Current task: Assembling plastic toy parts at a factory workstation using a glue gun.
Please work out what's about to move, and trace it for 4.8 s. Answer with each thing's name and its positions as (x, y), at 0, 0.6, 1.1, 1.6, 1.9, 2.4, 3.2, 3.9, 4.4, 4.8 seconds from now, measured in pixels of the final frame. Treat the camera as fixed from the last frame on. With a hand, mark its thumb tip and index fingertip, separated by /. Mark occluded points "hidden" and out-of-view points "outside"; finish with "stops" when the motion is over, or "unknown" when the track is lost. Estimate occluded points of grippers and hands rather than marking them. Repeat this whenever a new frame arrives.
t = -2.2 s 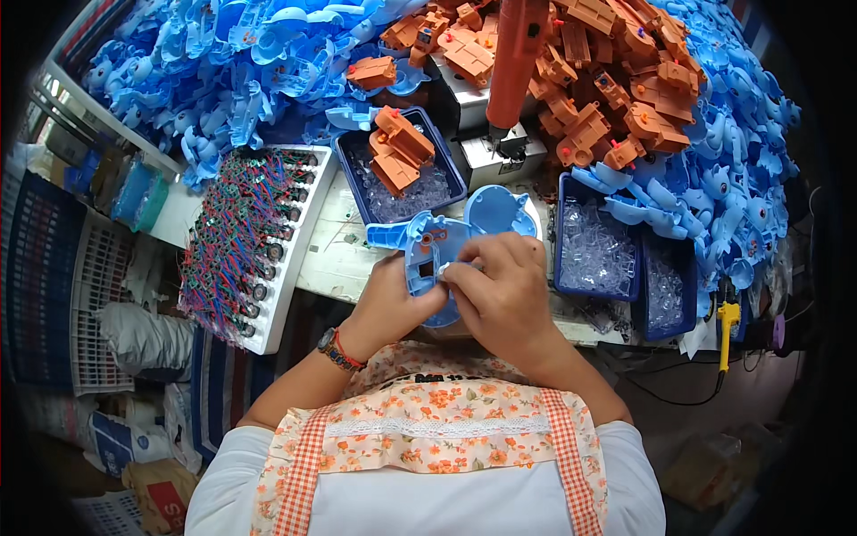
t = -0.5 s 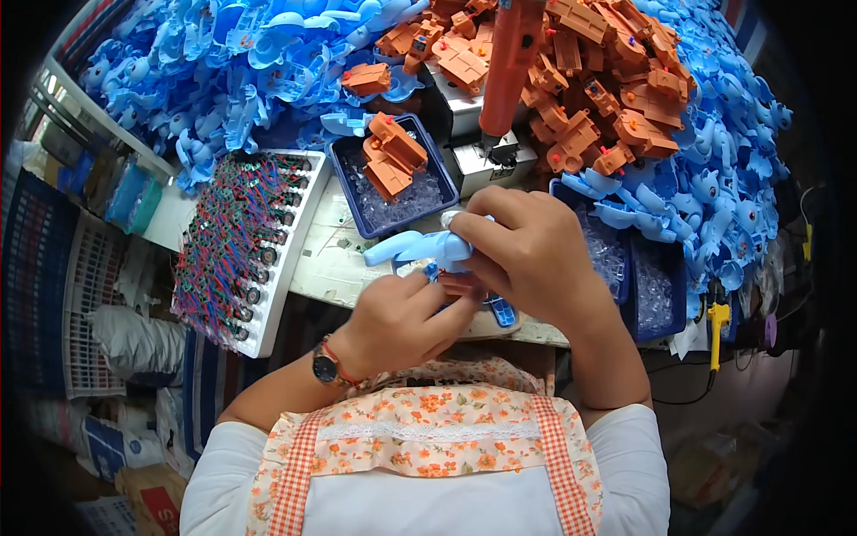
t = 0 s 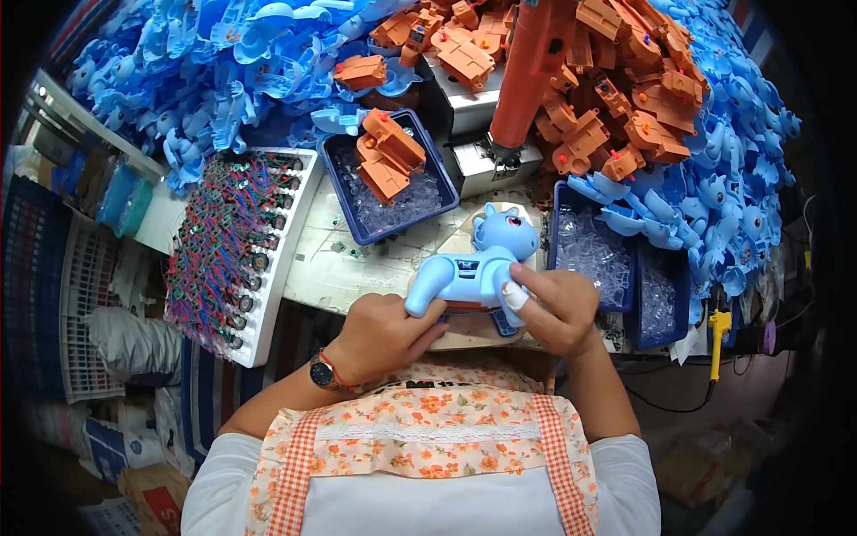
blue plastic toy pony body: (475, 268) (476, 277) (475, 278) (476, 274) (473, 276) (473, 277) (495, 282) stops
orange electric screwdriver: (529, 74) (529, 74) (529, 74) (529, 74) (529, 74) (529, 74) (529, 74) (570, 74) (574, 95) (572, 87)
left hand: (435, 328)/(434, 310) (425, 309)/(434, 261) (426, 315)/(434, 265) (423, 314)/(432, 264) (422, 311)/(432, 265) (421, 314)/(429, 265) (497, 256)/(502, 215) (507, 257)/(504, 224) (503, 256)/(499, 220) (504, 256)/(497, 225)
right hand: (517, 307)/(511, 294) (501, 346)/(514, 285) (489, 334)/(508, 282) (489, 330)/(504, 283) (500, 317)/(500, 278) (476, 338)/(498, 281) (528, 288)/(540, 241) (540, 79)/(573, 41) (539, 99)/(542, 87) (531, 83)/(540, 84)

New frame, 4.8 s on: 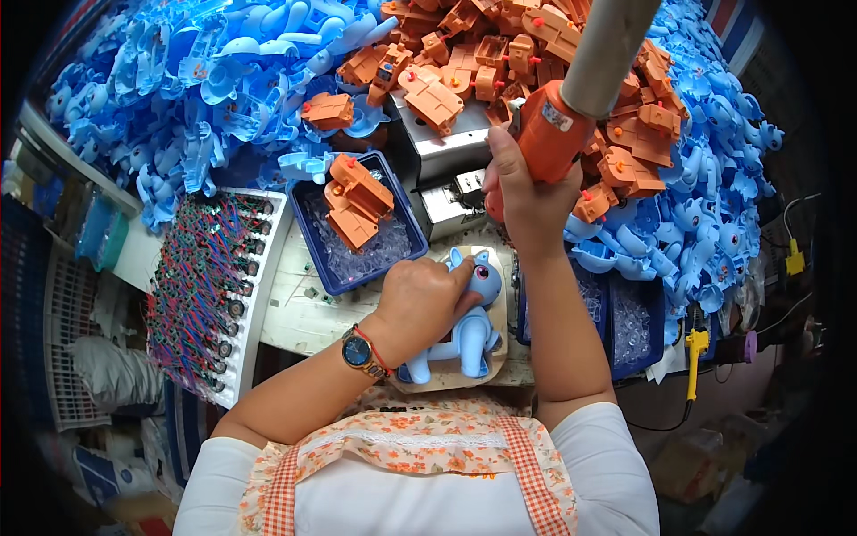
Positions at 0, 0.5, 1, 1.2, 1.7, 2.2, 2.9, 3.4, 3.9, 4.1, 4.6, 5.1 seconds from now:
orange electric screwdriver: (542, 145) (531, 147) (529, 167) (527, 173) (532, 186) (540, 188) (519, 175) (542, 156) (551, 152) (584, 193) (563, 223) (554, 155)
right hand: (500, 130)/(509, 129) (488, 136)/(500, 138) (479, 159)/(492, 159) (481, 168)/(492, 171) (483, 180)/(494, 175) (481, 185)/(496, 178) (464, 182)/(478, 174) (503, 137)/(513, 135) (504, 145)/(514, 140) (526, 187)/(531, 180) (503, 229)/(516, 219) (510, 135)/(520, 132)

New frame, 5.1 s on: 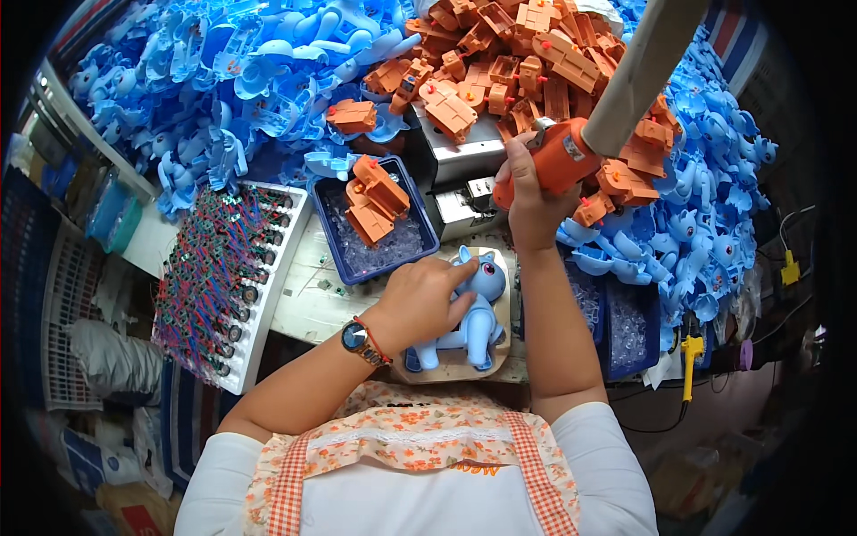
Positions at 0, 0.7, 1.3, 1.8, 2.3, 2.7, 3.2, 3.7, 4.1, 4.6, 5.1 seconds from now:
blue plastic toy pony body: (475, 318) (468, 317) (468, 323) (463, 310) (459, 313) (457, 312) (455, 313) (459, 312) (460, 311) (458, 313) (452, 319)
orange electric screwdriver: (552, 159) (510, 189) (486, 199) (542, 169) (563, 176) (589, 254) (568, 265) (572, 242) (548, 153) (566, 161) (545, 199)
left hand: (467, 299)/(472, 267) (470, 352)/(466, 273) (469, 355)/(472, 271) (464, 320)/(457, 265) (412, 349)/(419, 308) (407, 349)/(418, 306) (407, 349)/(417, 307) (415, 346)/(419, 307) (416, 347)/(421, 308) (408, 343)/(415, 304) (434, 305)/(432, 293)
right hand: (514, 143)/(522, 140) (454, 201)/(462, 185) (431, 214)/(446, 200) (487, 171)/(494, 161) (517, 172)/(523, 171) (521, 268)/(532, 218) (502, 283)/(519, 235) (525, 256)/(519, 222) (511, 136)/(521, 136) (519, 144)/(525, 140) (487, 199)/(498, 151)

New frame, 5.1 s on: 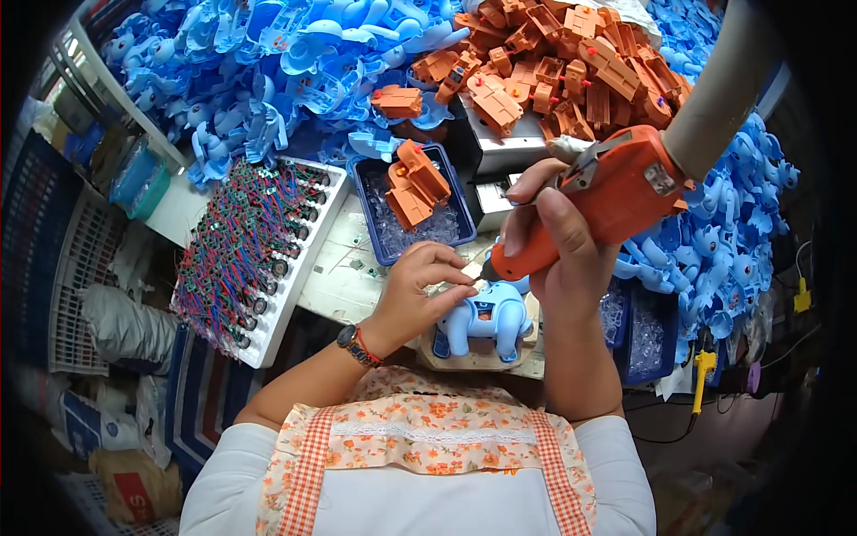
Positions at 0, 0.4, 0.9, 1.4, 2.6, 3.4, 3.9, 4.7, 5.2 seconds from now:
blue plastic toy pony body: (486, 308) (486, 308) (477, 314) (478, 317) (477, 327) (478, 323) (478, 323) (459, 334) (491, 305)
orange electric screwdriver: (596, 196) (570, 196) (498, 195) (503, 202) (536, 214) (541, 201) (544, 205) (495, 249) (570, 136)
left hand: (470, 293)/(468, 281) (458, 306)/(464, 281) (445, 338)/(452, 290) (444, 335)/(451, 289) (462, 362)/(457, 286) (444, 324)/(440, 303) (444, 322)/(442, 314) (459, 352)/(449, 311) (391, 234)/(393, 233)
right hand: (545, 189)/(555, 146) (501, 206)/(503, 166) (430, 216)/(441, 196) (452, 216)/(459, 196) (445, 241)/(452, 210) (442, 227)/(454, 171) (454, 230)/(458, 170) (421, 281)/(436, 266) (525, 150)/(539, 116)

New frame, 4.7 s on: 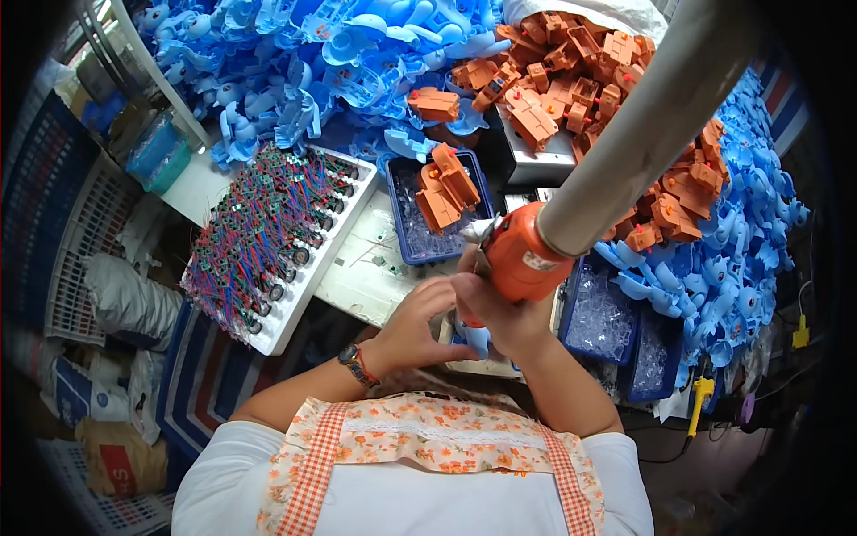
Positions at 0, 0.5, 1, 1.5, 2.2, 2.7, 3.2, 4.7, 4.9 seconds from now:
blue plastic toy pony body: (475, 338) (509, 312) (509, 312) (509, 312) (509, 312) (509, 312) (506, 311) (519, 301) (522, 311)
orange electric screwdriver: (520, 257) (613, 171) (594, 147) stops
small clear plastic piece: hidden hidden hidden hidden (575, 292) (513, 286) (499, 307) (502, 311) hidden
left hand: (473, 355)/(467, 315) (414, 233)/(417, 232) (418, 215)/(432, 205) (449, 256)/(462, 248) (495, 295)/(502, 284) (493, 303)/(519, 264) (484, 308)/(489, 297) (489, 351)/(496, 319) (491, 339)/(502, 304)
right hand: (454, 281)/(470, 268) (564, 165)/(577, 134) (591, 324)/(600, 299) (592, 311)/(600, 304) (573, 299)/(578, 292) (516, 296)/(518, 281) (508, 315)/(507, 305) (510, 330)/(510, 320) (554, 319)/(551, 294)

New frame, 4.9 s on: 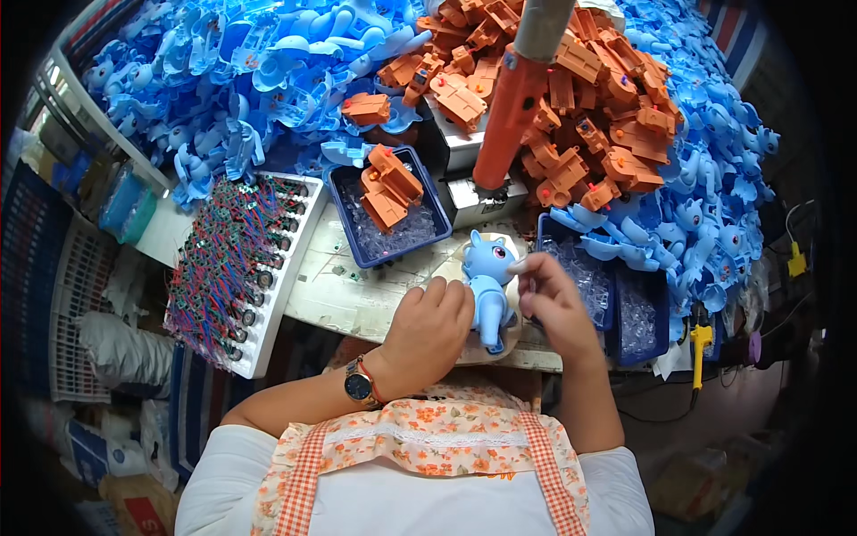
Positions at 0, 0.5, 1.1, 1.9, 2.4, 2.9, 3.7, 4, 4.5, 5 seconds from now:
blue plastic toy pony body: (485, 295) (455, 277) (418, 244) (411, 245) (421, 273) (379, 344) (274, 419) hidden hidden hidden
blue pony shell half: (344, 153) (344, 153) (344, 153) (344, 153) (344, 153) (344, 153) (344, 153) (343, 150) (363, 128) (371, 283)
left hand: (461, 328)/(464, 292) (417, 292)/(427, 267) (404, 278)/(413, 260) (405, 284)/(406, 256) (419, 336)/(409, 267) (375, 363)/(366, 313) (269, 434)/(256, 420) (291, 414)/(276, 387) (323, 408)/(316, 390) (318, 300)/(357, 273)
right hand: (520, 297)/(512, 272) (554, 279)/(547, 263) (438, 292)/(444, 274) (437, 291)/(448, 282) (420, 330)/(440, 260) (430, 383)/(422, 307) (374, 240)/(371, 222) (347, 162)/(352, 145) (353, 110)/(363, 111) (447, 228)/(420, 226)

